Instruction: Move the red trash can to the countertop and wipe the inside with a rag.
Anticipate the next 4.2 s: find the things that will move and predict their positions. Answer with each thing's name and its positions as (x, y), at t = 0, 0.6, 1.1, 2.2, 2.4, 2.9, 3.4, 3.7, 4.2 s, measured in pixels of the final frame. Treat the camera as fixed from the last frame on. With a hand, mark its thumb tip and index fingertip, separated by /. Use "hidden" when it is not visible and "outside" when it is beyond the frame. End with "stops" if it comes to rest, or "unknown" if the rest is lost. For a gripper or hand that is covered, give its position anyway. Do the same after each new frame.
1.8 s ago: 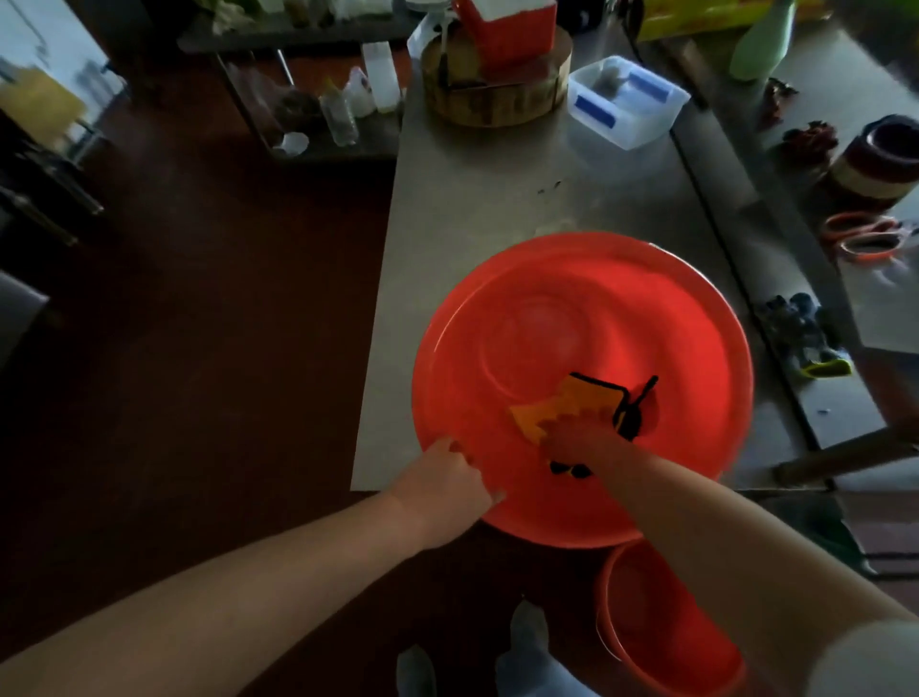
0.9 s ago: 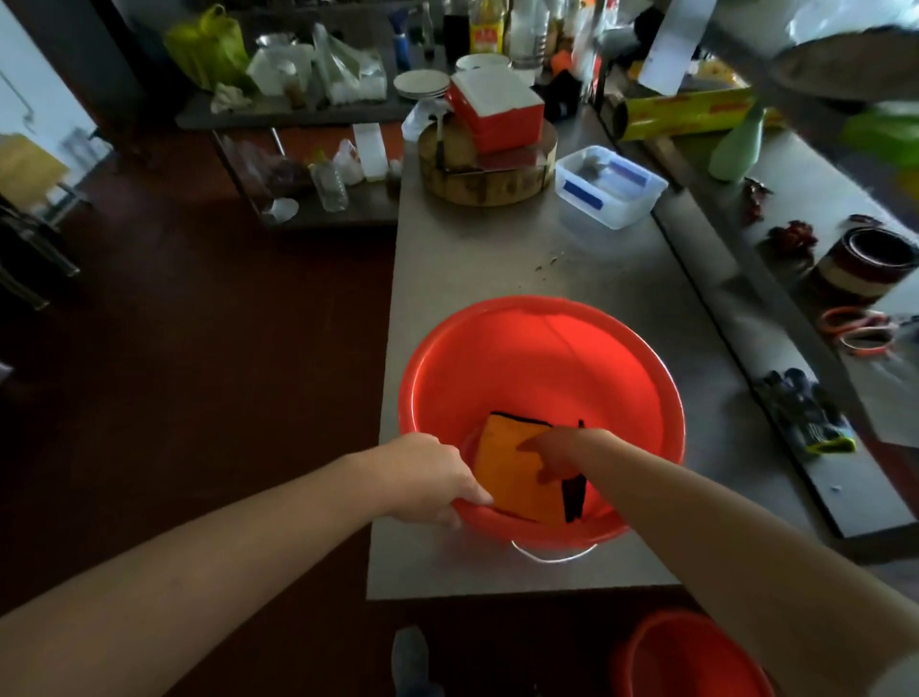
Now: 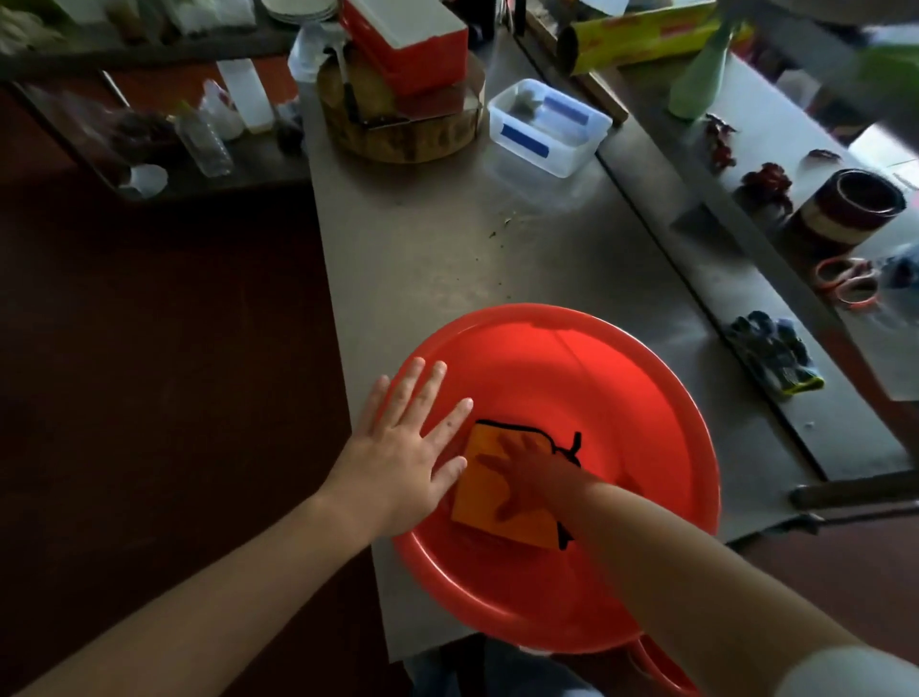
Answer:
yellow rag with black trim: (513, 483) (516, 456) (496, 459) (538, 468) (496, 485) (543, 475) (496, 492) (547, 481) (494, 509)
left hand: (461, 453)/(465, 388) (454, 463)/(439, 407) stops
right hand: (500, 523)/(481, 457) (494, 496)/(480, 447) (454, 490)/(449, 445) (512, 493)/(511, 442) (452, 524)/(449, 469) (515, 486)/(511, 449) (465, 516)/(449, 476) (526, 480)/(531, 489) (484, 539)/(467, 508)

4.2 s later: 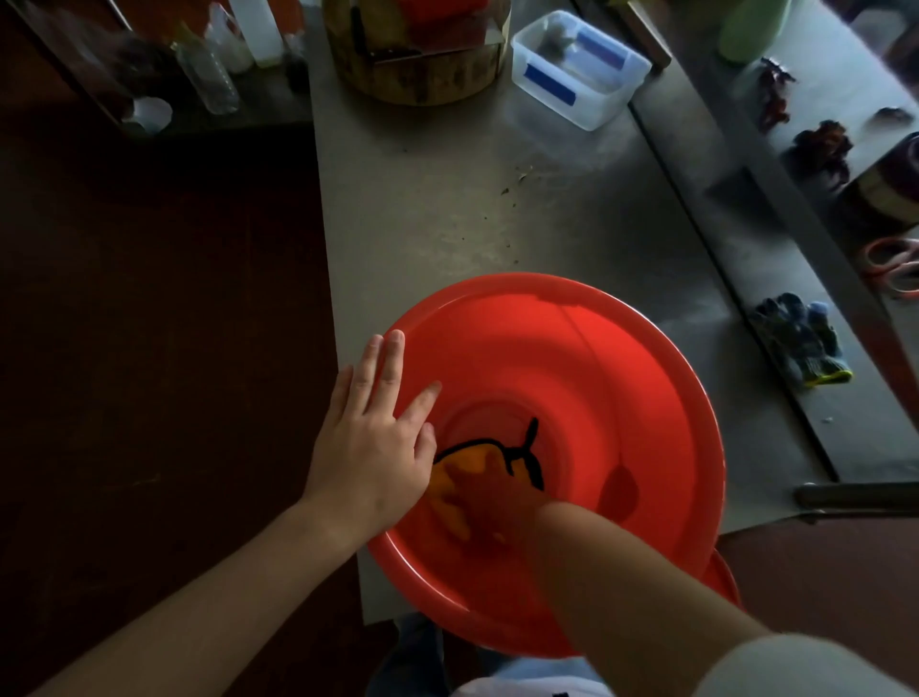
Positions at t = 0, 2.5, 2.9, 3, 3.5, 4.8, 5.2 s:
red plastic bucket with wire handle: (543, 463) (542, 454) (540, 463) (542, 464) (541, 466) (582, 560) (577, 555)
yellow rag with black trim: (480, 486) (503, 483) (497, 419) (522, 426) (496, 513) (720, 421) (874, 520)
left hand: (425, 422)/(429, 378) (430, 424)/(440, 376) (427, 425)/(437, 378) (429, 425)/(438, 376) (427, 422)/(432, 371) (653, 651)/(620, 555) (665, 640)/(638, 570)
right hand: (466, 515)/(452, 482) (490, 511)/(462, 485) (478, 440)/(467, 422) (497, 440)/(489, 421) (475, 511)/(490, 526) (757, 462)/(693, 380) (900, 564)/(857, 480)

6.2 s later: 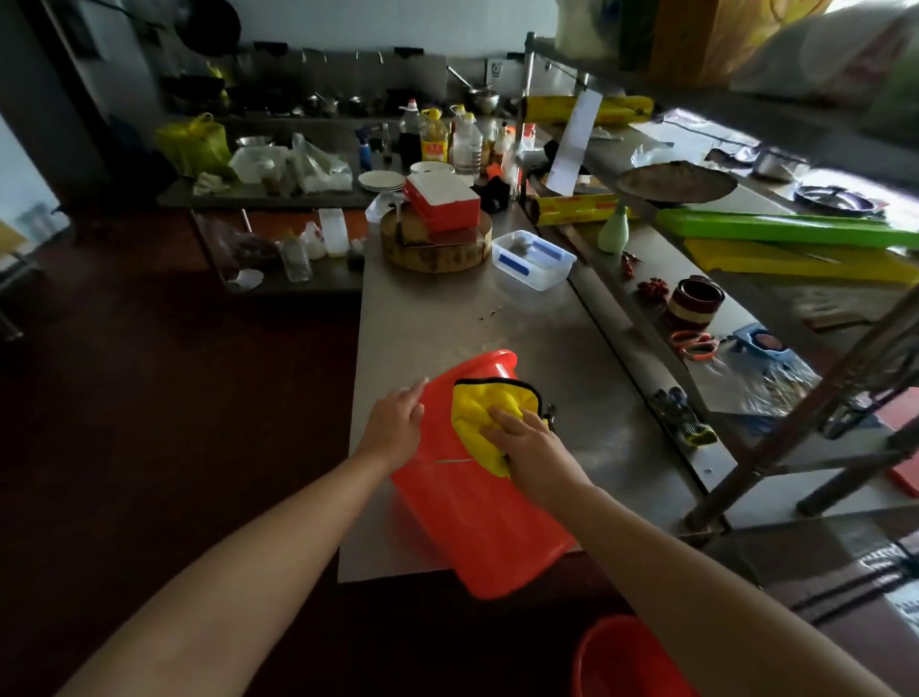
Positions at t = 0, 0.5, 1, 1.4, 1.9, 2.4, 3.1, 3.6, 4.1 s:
red plastic bucket with wire handle: (477, 479) (464, 475) (453, 468) (453, 464) (444, 468) (437, 466) (464, 460) (463, 462) (454, 465)
yellow rag with black trim: (492, 420) (504, 435) (514, 447) (514, 440) (467, 426) (431, 422) (492, 414) (466, 417) (440, 434)
left hand: (428, 405)/(421, 383) (422, 438)/(405, 386) (394, 395)/(394, 355) (407, 387)/(387, 354) (378, 394)/(405, 364) (369, 407)/(402, 368) (390, 405)/(411, 367) (387, 419)/(397, 372) (386, 400)/(392, 389)
right hand: (504, 461)/(479, 431) (520, 473)/(498, 450) (522, 494)/(501, 463) (516, 479)/(498, 451) (445, 472)/(436, 427) (379, 457)/(384, 409) (466, 404)/(480, 372) (423, 432)/(434, 386) (399, 471)/(397, 425)

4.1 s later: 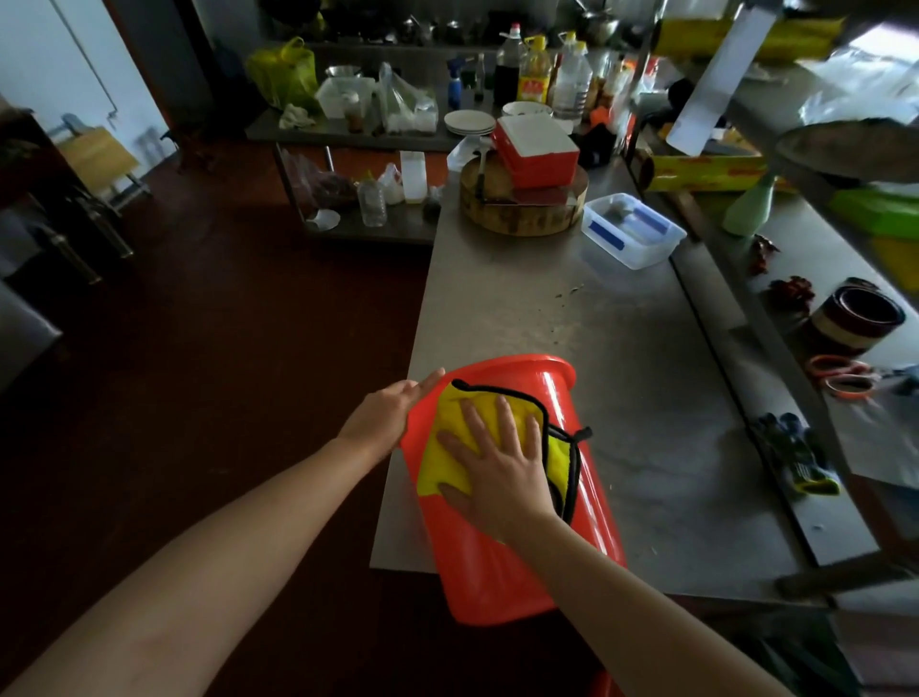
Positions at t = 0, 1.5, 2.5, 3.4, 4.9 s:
yellow rag with black trim: (497, 451) (552, 464) (494, 487) (474, 535) (538, 542)
left hand: (440, 401)/(449, 385) (415, 406)/(450, 369) (427, 395)/(474, 357) (420, 395)/(467, 358) (442, 390)/(474, 367)
right hand: (443, 487)/(448, 431) (512, 466)/(536, 415) (439, 523)/(446, 465) (412, 579)/(422, 518) (497, 585)/(512, 516)

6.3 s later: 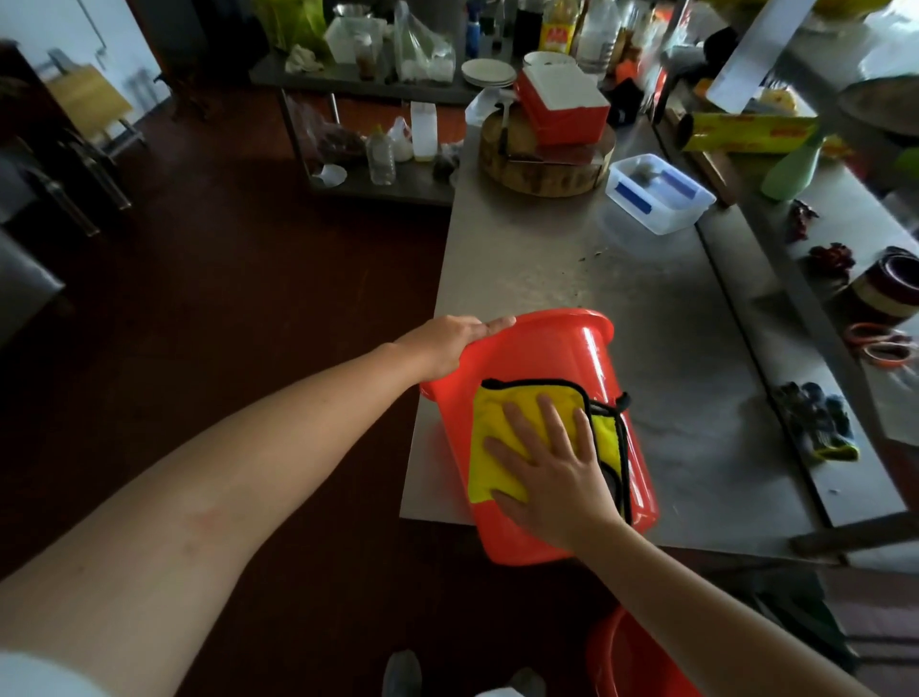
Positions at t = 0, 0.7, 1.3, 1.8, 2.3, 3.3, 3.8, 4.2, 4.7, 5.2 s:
red plastic bucket with wire handle: (540, 434) (533, 439) (523, 430) (525, 431) (525, 429) (520, 427) (518, 427) (521, 426) (515, 424) (525, 419)
yellow rag with black trim: (546, 446) (543, 389) (561, 482) (549, 441) (557, 419) (548, 374) (585, 471) (558, 385) (577, 435) (575, 465)
left hand: (453, 348)/(512, 319) (458, 354)/(506, 318) (439, 351)/(485, 317) (475, 320)/(518, 294) (470, 322)/(515, 298) (452, 325)/(491, 296) (451, 327)/(490, 297) (452, 327)/(488, 297) (465, 325)/(501, 295) (488, 315)/(525, 291)
right hand: (495, 495)/(492, 440) (490, 413)/(496, 355) (514, 529)/(520, 462) (502, 459)/(511, 398) (514, 436)/(530, 381) (516, 383)/(532, 336) (549, 488)/(564, 430) (525, 373)/(548, 332) (540, 436)/(563, 387) (523, 494)/(542, 437)

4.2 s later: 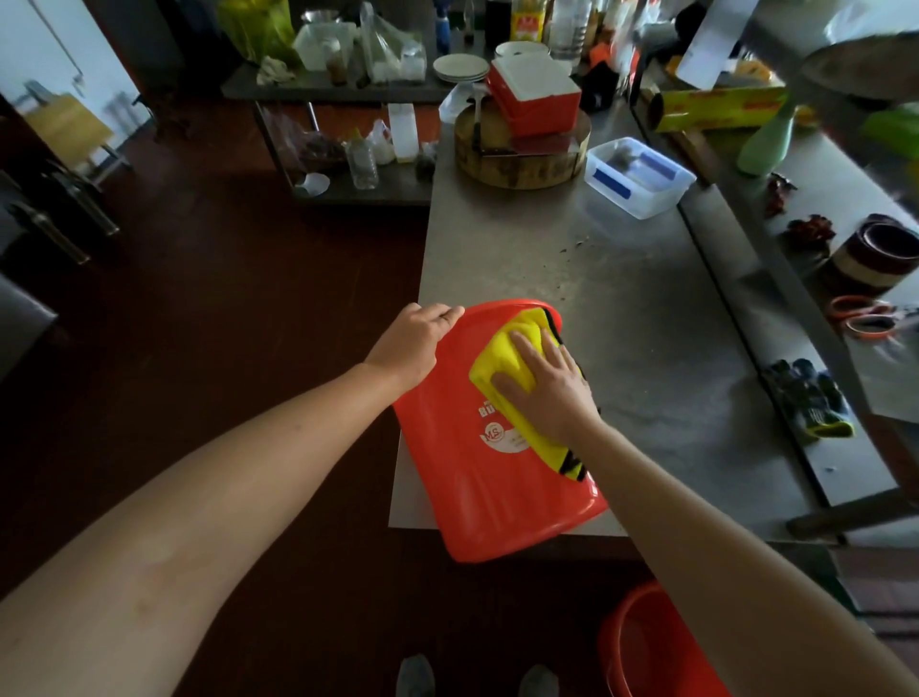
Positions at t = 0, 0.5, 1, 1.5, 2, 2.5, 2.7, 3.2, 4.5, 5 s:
red plastic bucket with wire handle: (495, 430) (489, 428) (499, 422) (491, 432) (452, 453) (456, 465) (498, 468) (502, 455) (502, 454) (483, 459)
yellow rag with black trim: (528, 385) (549, 436) (548, 467) (514, 416) (478, 429) (495, 457) (517, 432) (499, 412) (562, 419) (490, 423)
left hand: (418, 334)/(452, 300) (431, 331)/(467, 298) (454, 319)/(491, 292) (411, 335)/(446, 302) (442, 319)/(445, 309) (466, 326)/(478, 323) (477, 336)/(490, 329) (459, 339)/(473, 323) (438, 346)/(438, 344) (397, 351)/(438, 317)
right hand: (493, 376)/(516, 332) (511, 440)/(533, 387) (496, 500)/(513, 440) (472, 426)/(485, 369) (434, 440)/(450, 381) (458, 459)/(474, 399) (469, 437)/(488, 377) (441, 423)/(452, 366) (531, 392)/(549, 355) (426, 438)/(437, 384)

